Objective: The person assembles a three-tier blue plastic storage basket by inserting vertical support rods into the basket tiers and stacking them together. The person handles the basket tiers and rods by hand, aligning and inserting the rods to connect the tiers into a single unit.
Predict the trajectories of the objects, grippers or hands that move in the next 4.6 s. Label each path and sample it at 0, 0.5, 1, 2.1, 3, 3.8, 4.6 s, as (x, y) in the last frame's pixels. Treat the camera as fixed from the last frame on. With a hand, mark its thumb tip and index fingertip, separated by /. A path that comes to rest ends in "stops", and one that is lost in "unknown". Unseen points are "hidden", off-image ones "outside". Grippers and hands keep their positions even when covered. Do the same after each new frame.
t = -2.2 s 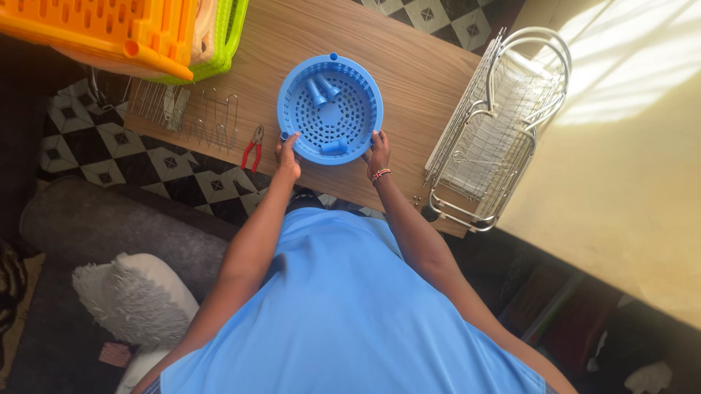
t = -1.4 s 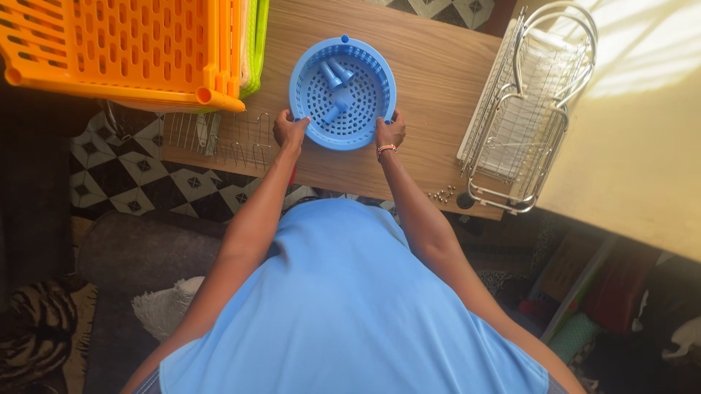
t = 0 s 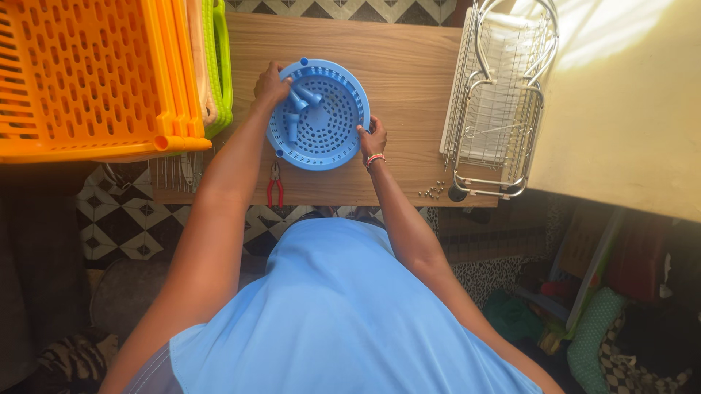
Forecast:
blue perforated basket tier: (319, 115) (319, 82) (322, 100) (316, 169) (325, 101) (330, 103) (327, 123)
short blue plastic foot: (292, 126) (300, 101) (329, 146) (371, 175) (413, 132) (410, 130) (396, 153)
short blue plastic foot: (297, 101) (308, 60) (324, 77) (344, 166) (324, 97) (260, 102) (272, 121)
short blue plastic foot: (309, 95) (322, 59) (338, 71) hidden (365, 86) hidden hidden
left hand: (292, 78)/(281, 70) (284, 113)/(264, 105) (306, 145)/(299, 136) (287, 208)/(275, 182) (282, 147)/(275, 114) (289, 142)/(276, 108) (301, 160)/(263, 134)
right hand: (357, 125)/(365, 113) (363, 112)/(373, 102) (372, 126)/(393, 104) (378, 185)/(382, 167) (425, 143)/(412, 119) (435, 117)/(404, 118) (414, 140)/(370, 123)

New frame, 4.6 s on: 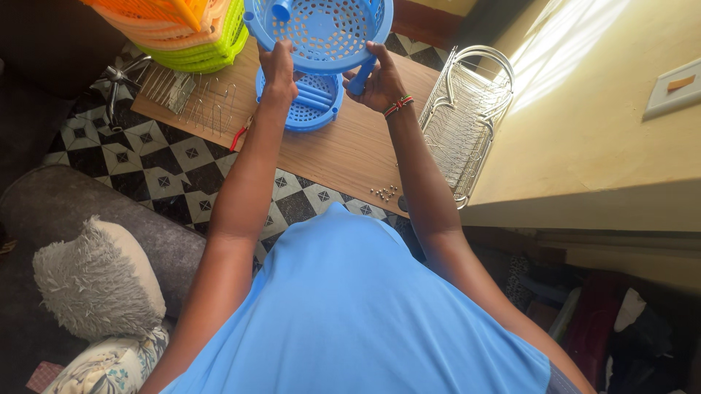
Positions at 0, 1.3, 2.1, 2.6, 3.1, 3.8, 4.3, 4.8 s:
blue perforated basket tier: (319, 25) (314, 38) (324, 37) (314, 42) (323, 61) (292, 52) (312, 35) (307, 37)
short blue plastic foot: (361, 76) (359, 82) (306, 95) (284, 96) (285, 111) (252, 101) hidden hidden
short blue plastic foot: (282, 10) (295, 25) (335, 27) (328, 47) (332, 83) (387, 75) (371, 75) (365, 73)
short blue plastic foot: hidden hidden (362, 27) (353, 41) (346, 50) (336, 63) (336, 43) (282, 56)
left hand: (290, 48)/(272, 29) (283, 64)/(269, 47) (254, 63)/(256, 63) (318, 80)/(314, 73) (315, 101)/(314, 98) (283, 86)/(283, 81) (278, 55)/(291, 51) (276, 58)/(287, 52)
right hand: (373, 44)/(351, 56) (363, 59)/(356, 62) (369, 65)/(363, 64) (350, 77)/(349, 72) (342, 90)/(322, 76) (403, 77)/(395, 63) (384, 77)/(369, 71) (377, 67)/(361, 71)

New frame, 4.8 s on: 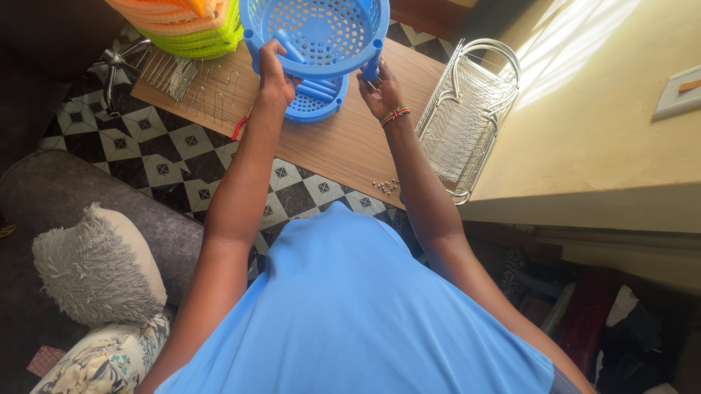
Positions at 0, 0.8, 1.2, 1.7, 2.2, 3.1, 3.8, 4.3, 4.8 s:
blue perforated basket tier: (314, 27) (323, 39) (322, 42) (329, 55) (333, 28) (357, 64) (311, 47) (298, 36) (294, 38)
short blue plastic foot: (371, 66) (369, 86) (367, 88) (355, 118) (305, 87) hidden hidden hidden hidden
short blue plastic foot: (288, 46) (294, 59) (293, 59) (287, 64) (295, 6) (330, 36) (360, 32) (370, 53) (363, 57)
left hand: (282, 48)/(293, 42) (296, 63)/(299, 54) (294, 61)/(296, 55) (275, 34)/(295, 50) (316, 91)/(316, 91) (330, 101)/(330, 95) (284, 76)/(294, 71) (261, 62)/(275, 53) (263, 67)/(273, 58)
right hand: (384, 60)/(367, 64) (384, 52)/(365, 77) (382, 57)/(369, 75) (386, 52)/(375, 58) (362, 69)/(366, 62) (342, 63)/(344, 30) (363, 39)/(360, 21) (365, 65)/(369, 50) (365, 60)/(360, 49)

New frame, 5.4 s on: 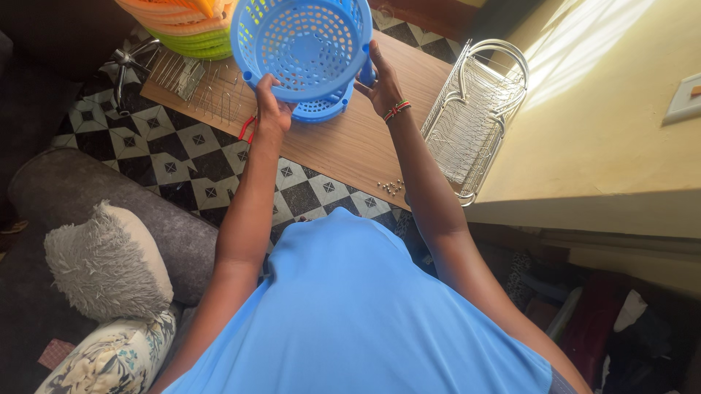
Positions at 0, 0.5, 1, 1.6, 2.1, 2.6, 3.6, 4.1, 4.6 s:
blue perforated basket tier: (302, 43) (302, 48) (358, 88) (405, 79) (404, 80) (403, 75) (405, 71) (403, 74) (388, 73)
nested blue basket tiers: (321, 107) (321, 107) (321, 107) (321, 64) (314, 58) (305, 54) stops
long blue support rod: hidden hidden hidden (312, 90) (310, 75) (312, 56) stops
pair of long blue support rods: hidden hidden hidden (310, 95) (307, 83) (306, 68) stops
left hand: (277, 80)/(285, 69) (280, 87)/(284, 76) (322, 109)/(322, 104) (352, 98)/(355, 111) (343, 81)/(346, 88) (379, 65)/(376, 47) (390, 72)/(388, 41) (387, 75)/(384, 45) (350, 71)/(355, 58)
right hand: (376, 46)/(358, 55) (369, 56)/(363, 56) (403, 103)/(403, 102) (423, 110)/(430, 111) (415, 107)/(425, 107) (415, 102)/(437, 99) (421, 91)/(437, 70) (417, 93)/(429, 76) (406, 84)/(404, 68)

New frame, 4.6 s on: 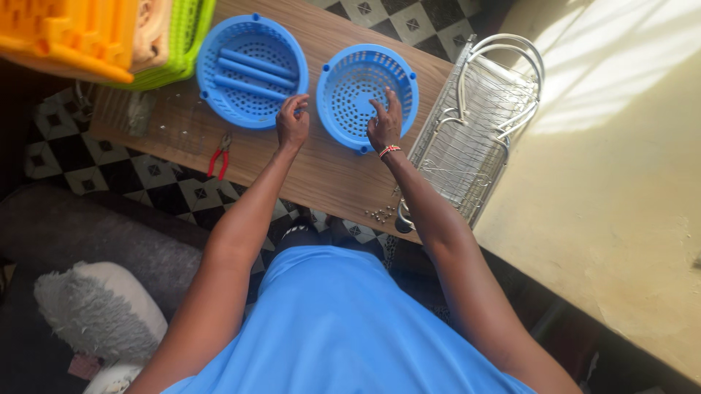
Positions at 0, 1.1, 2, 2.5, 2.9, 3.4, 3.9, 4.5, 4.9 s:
long blue support rod: (257, 63) (251, 79) (250, 43) (331, 126) (336, 156) (333, 155) (352, 126) (329, 146) (356, 153)
pair of long blue support rods: (253, 81) (239, 89) (215, 92) (234, 60) (241, 93) (244, 103) (272, 111) (272, 101) (277, 109)
left hand: (302, 113)/(307, 96) (238, 84)/(241, 94) (199, 96)/(206, 96) (222, 84)/(227, 83) (234, 120)/(238, 115) (242, 129)/(243, 124) (258, 127)/(263, 125) (262, 130)/(268, 128) (265, 128)/(267, 124)
right hand: (377, 121)/(371, 102) (248, 96)/(253, 82) (250, 81)/(253, 72) (343, 196)/(341, 171) (337, 205)/(336, 191) (342, 195)/(341, 188) (352, 173)/(351, 159) (321, 204)/(328, 174) (356, 210)/(355, 192)

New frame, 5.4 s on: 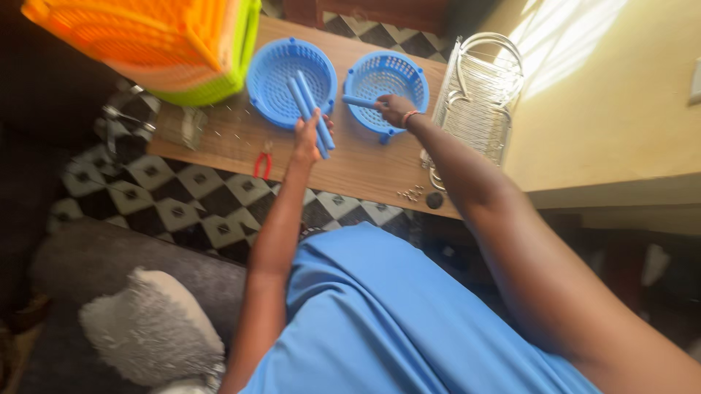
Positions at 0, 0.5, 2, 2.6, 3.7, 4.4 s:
long blue support rod: (365, 103) (417, 102) (370, 87) (388, 90) (411, 143) (428, 129)
pair of long blue support rods: (311, 114) (321, 99) (331, 92) (341, 87) (416, 108) (366, 119)
left hand: (317, 110)/(320, 114) (327, 93)/(328, 95) (340, 93)/(340, 92) (346, 94)/(349, 90) (424, 133)/(414, 119) (382, 119)/(374, 118)
right hand: (375, 105)/(375, 107) (435, 115)/(436, 106) (384, 114)/(375, 106) (380, 115)/(373, 115) (424, 120)/(428, 109) (440, 116)/(445, 110)

